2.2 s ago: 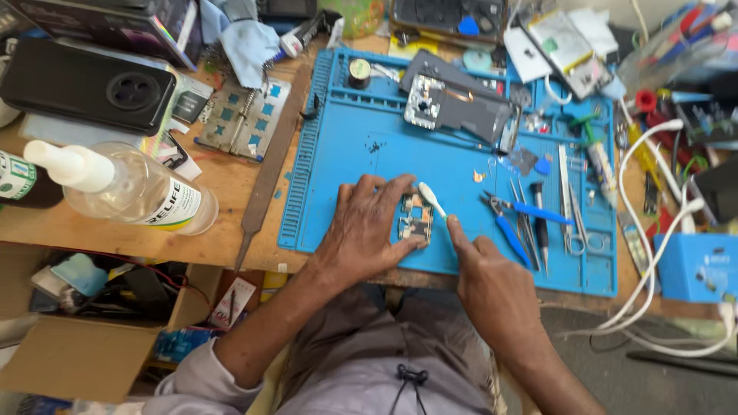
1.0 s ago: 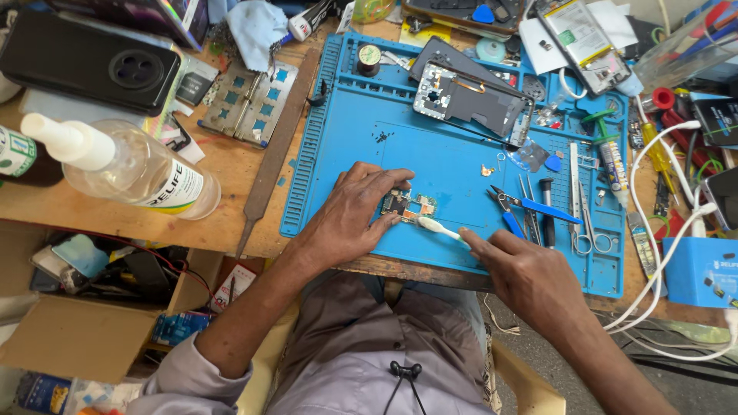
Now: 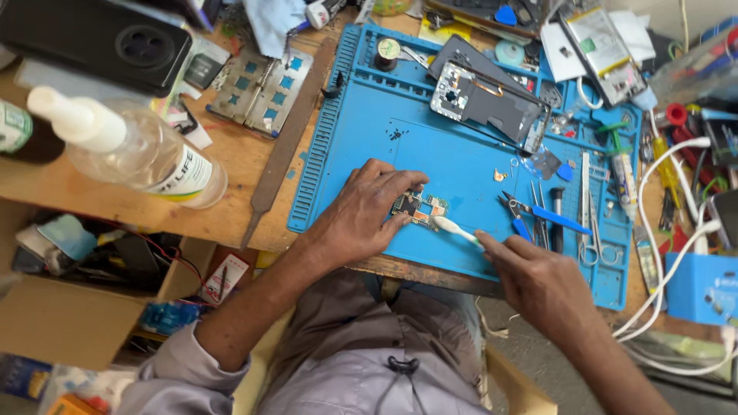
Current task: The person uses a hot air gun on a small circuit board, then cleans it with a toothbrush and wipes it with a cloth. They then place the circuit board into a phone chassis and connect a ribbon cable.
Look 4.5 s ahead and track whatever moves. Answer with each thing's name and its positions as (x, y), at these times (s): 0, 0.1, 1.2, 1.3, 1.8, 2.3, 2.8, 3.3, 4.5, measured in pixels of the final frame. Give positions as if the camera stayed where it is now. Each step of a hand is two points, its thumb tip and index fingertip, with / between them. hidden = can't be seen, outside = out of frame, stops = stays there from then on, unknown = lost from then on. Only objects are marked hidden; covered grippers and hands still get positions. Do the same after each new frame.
small circuit board: (420, 209) (420, 210) (417, 211) (418, 212) (418, 210) (424, 218) (446, 222) (464, 225) (391, 187)
green and white toothbrush: (474, 240) (454, 231) (467, 234) (478, 242) (472, 244) (561, 199) (558, 259) stops
left hand: (409, 219)/(424, 176) (409, 221)/(423, 178) (407, 221)/(421, 180) (407, 220)/(420, 181) (407, 221)/(420, 181) (401, 228)/(425, 195) (462, 366)/(483, 332) (432, 250)/(436, 206) (373, 179)/(379, 166)
right hand: (486, 258)/(470, 231) (481, 256)/(468, 231) (497, 257)/(483, 225) (493, 267)/(476, 231) (484, 264)/(466, 231) (564, 226)/(568, 197) (549, 353)/(582, 322) (480, 239)/(485, 219) (619, 92)/(641, 65)

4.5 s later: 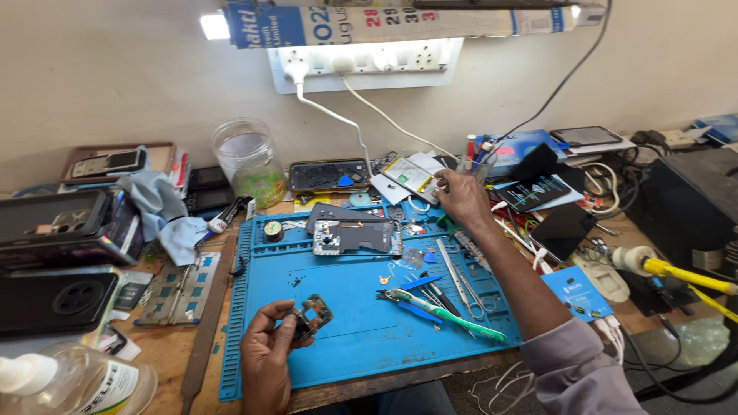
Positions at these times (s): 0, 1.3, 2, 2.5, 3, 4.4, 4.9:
small circuit board: (308, 317) (316, 313) (234, 351) (385, 236) hidden (331, 324) (358, 288)
phone chassis with white and yellow battery: (415, 179) (413, 175) (449, 196) (449, 193) (503, 220) (337, 355) (336, 352)
white paper sheet: (392, 187) (392, 187) (437, 217) (425, 268) (402, 269) (325, 343) (325, 343)
left hand: (290, 317)/(293, 304) (304, 321)/(297, 301) (210, 359)/(201, 339) (406, 258)/(391, 222) (385, 269)/(376, 221) (319, 327)/(319, 320) (322, 335)/(318, 310)
right hand: (433, 193)/(435, 174) (416, 202)/(434, 163) (484, 233)/(492, 196) (509, 238)/(509, 203) (558, 276)/(548, 225) (364, 312)/(357, 298) (383, 288)/(378, 277)

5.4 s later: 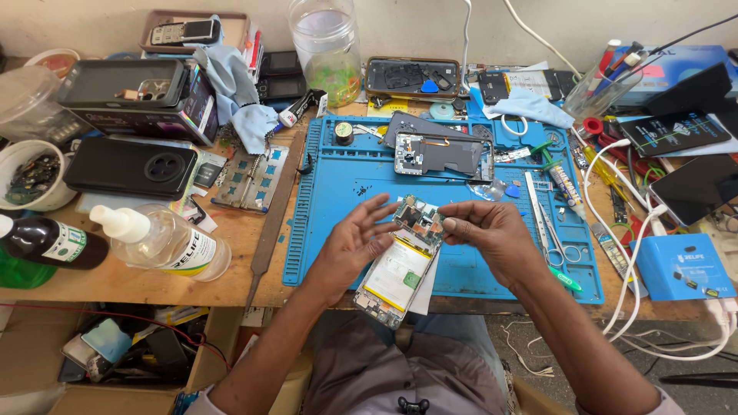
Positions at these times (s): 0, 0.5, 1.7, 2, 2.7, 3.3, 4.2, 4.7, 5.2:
small circuit board: (420, 219) (363, 222) (354, 222) (361, 229) (355, 238) (336, 254) (339, 253) (336, 252) (331, 249)
light blue wiping cloth: (530, 106) (530, 106) (361, 249) (400, 202) (355, 214) (419, 221) (391, 255) (403, 252) (352, 259)
left hand: (393, 237)/(390, 197) (349, 225)/(360, 194) (313, 227)/(364, 196) (306, 225)/(356, 189) (326, 227)/(357, 198) (301, 235)/(338, 224) (302, 228)/(334, 187) (296, 227)/(331, 187) (299, 229)/(326, 187)
right hand: (451, 222)/(444, 212) (546, 110)/(549, 95) (369, 274)/(358, 240) (409, 219)/(403, 197) (366, 232)/(360, 217) (434, 230)/(430, 214) (414, 272)/(411, 256) (423, 264)/(417, 242) (338, 343)/(351, 271)

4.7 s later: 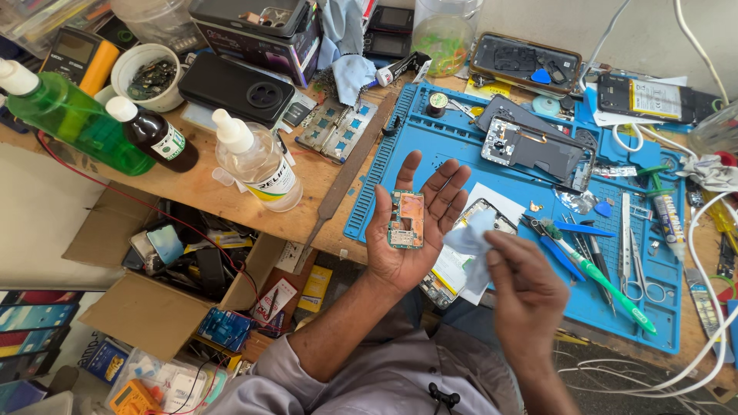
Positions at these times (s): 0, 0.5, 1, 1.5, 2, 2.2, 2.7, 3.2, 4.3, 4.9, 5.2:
small circuit board: (406, 220) (402, 215) (407, 235) (388, 220) (388, 220) (389, 226) (391, 218) (407, 236) (422, 231) (517, 212) (495, 212)
phone chassis with white and yellow battery: (459, 259) (459, 259) (459, 259) (459, 259) (459, 259) (459, 259) (459, 259) (459, 259) (459, 259) (479, 249) (475, 247)
light blue wiping cloth: (473, 240) (422, 231) (432, 197) (487, 236) (411, 232) (408, 226) (390, 233) (437, 242) (624, 174) stops
left hand: (375, 184)/(418, 154) (377, 187)/(412, 154) (389, 195)/(432, 157) (359, 187)/(400, 147) (366, 191)/(400, 155) (369, 198)/(400, 160) (368, 203)/(407, 166) (362, 191)/(404, 154) (365, 193)/(409, 169) (454, 256)/(463, 215) (450, 248)/(454, 211)
right hand: (487, 258)/(487, 234) (384, 307)/(414, 243) (386, 289)/(423, 224) (503, 248)/(515, 231) (376, 307)/(399, 247) (367, 314)/(401, 247) (363, 331)/(389, 255) (462, 256)/(469, 244) (491, 283)/(502, 244) (543, 221)/(543, 207) (524, 217)/(519, 202)

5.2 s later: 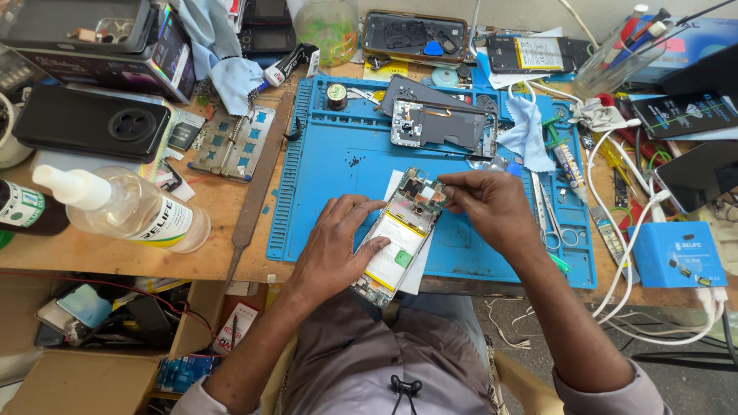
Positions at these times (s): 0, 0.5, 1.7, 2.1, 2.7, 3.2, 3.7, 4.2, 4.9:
small circuit board: (422, 193) (413, 203) (417, 205) (416, 208) stops
phone chassis with white and yellow battery: (397, 246) (393, 246) (391, 247) (391, 247) (389, 247) (390, 250) (388, 248) (382, 251) (389, 249)
long straight silver tweezers: (540, 209) (540, 209) (540, 209) (540, 209) (540, 209) (540, 209) (540, 209) (547, 203) (597, 189)
left hand: (385, 241)/(380, 203) (387, 229)/(384, 188) (396, 189)/(404, 176) (396, 195)/(399, 183) (388, 190)/(401, 180) (389, 194)/(402, 183) (389, 196)/(398, 184) stops
right hand: (449, 191)/(441, 177) (440, 202)/(433, 189) (437, 202)/(433, 191) (436, 205)/(430, 193) (434, 207)/(429, 196) (435, 209)/(430, 198) (434, 208)/(428, 199) (543, 196)/(542, 185) (601, 186)/(596, 186)

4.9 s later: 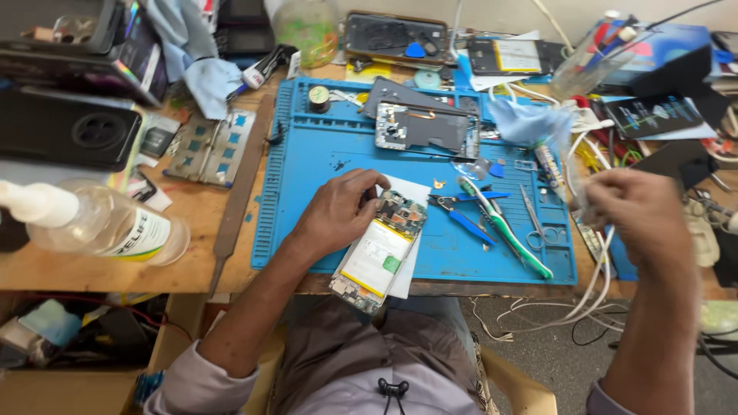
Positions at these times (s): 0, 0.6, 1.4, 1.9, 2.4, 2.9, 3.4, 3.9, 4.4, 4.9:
long straight silver tweezers: (580, 190) (479, 156) (481, 194) (469, 207) (471, 186) (468, 179) (465, 173) (505, 187) (545, 213) (545, 213)
left hand: (374, 203)/(383, 186) (373, 203)/(384, 185) (374, 202)/(384, 187) (375, 203)/(385, 187) (376, 202)/(386, 187) (375, 201)/(386, 186) (377, 200)/(387, 187) (387, 207)/(392, 186) (378, 261)/(368, 209) (390, 249)/(398, 218)
right hand: (581, 185)/(575, 186) (466, 183)/(470, 153) (444, 203)/(448, 193) (434, 213)/(436, 203) (444, 190)/(448, 186) (447, 187)/(449, 178) (446, 181)/(448, 170) (504, 198)/(504, 190) (408, 297)/(417, 250) (455, 234)/(450, 209)

